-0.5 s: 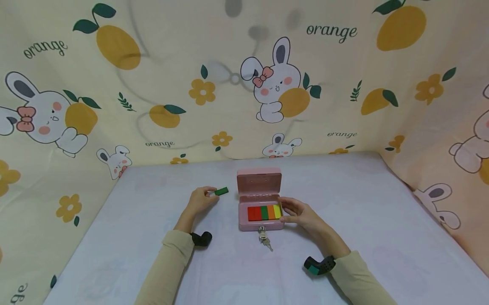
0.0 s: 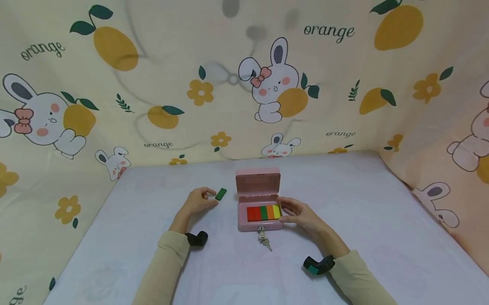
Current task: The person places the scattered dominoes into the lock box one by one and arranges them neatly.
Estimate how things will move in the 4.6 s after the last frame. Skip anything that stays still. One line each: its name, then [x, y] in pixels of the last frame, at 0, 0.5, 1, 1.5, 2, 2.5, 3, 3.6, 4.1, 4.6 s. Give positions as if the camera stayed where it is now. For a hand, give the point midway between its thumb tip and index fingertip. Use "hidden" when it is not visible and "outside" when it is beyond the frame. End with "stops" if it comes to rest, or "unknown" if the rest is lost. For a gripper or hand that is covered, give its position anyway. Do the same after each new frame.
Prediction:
green domino: [221, 194] [221, 194] [221, 194] [221, 196] [224, 197] [228, 201] [231, 202] [234, 204] [236, 206] [239, 207]
left hand: [221, 198] [225, 194] [225, 195] [226, 196] [229, 198] [234, 202] [236, 204] [239, 205] [242, 206] [246, 208]

